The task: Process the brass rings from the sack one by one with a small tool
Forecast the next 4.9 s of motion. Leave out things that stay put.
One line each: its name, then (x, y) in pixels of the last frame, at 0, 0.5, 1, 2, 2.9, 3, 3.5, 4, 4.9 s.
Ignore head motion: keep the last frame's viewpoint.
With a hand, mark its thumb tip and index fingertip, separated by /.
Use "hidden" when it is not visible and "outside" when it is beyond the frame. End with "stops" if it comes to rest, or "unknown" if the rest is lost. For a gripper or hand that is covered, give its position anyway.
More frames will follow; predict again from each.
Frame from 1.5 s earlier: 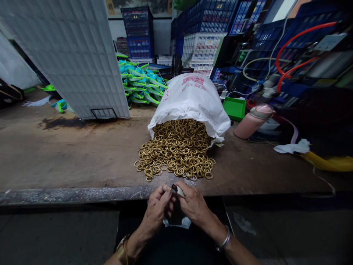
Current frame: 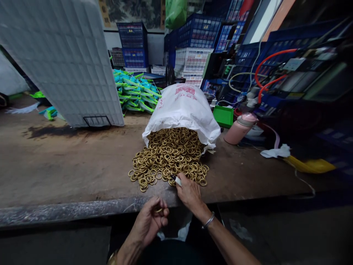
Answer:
small tool with white handle: (178, 180) (180, 188) (178, 191) (172, 193) (166, 172) (167, 171) (171, 179) (173, 179) (176, 180)
brass ring: (159, 210) hidden hidden hidden (150, 208) (151, 205) hidden hidden hidden
brass ring: hidden (170, 195) (168, 197) (169, 202) (152, 204) (152, 203) hidden hidden hidden
brass ring: hidden hidden hidden hidden hidden hidden (162, 183) (163, 187) (164, 192)
left hand: (160, 198)/(162, 205) (168, 197)/(171, 190) (170, 197)/(170, 205) (168, 204)/(168, 212) (155, 191)/(154, 196) (157, 188)/(156, 192) (162, 182)/(162, 187) (161, 186)/(161, 194) (162, 191)/(163, 196)
right hand: (179, 182)/(178, 181) (172, 193)/(175, 194) (169, 190)/(171, 197) (176, 200)/(170, 198) (168, 173)/(168, 170) (169, 172)/(168, 171) (163, 178)/(167, 182) (166, 179)/(167, 185) (180, 185)/(174, 182)

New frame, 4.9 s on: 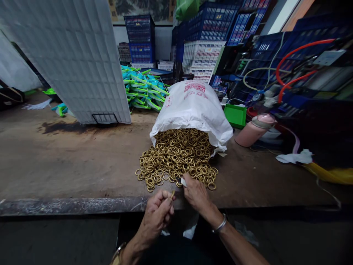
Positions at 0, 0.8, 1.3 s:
brass ring: (173, 195) (163, 197) hidden
left hand: (171, 194)/(171, 199) (166, 184)/(166, 184) (167, 185)/(168, 190)
right hand: (188, 187)/(181, 183) (182, 181)/(178, 181) (171, 180)/(174, 190)

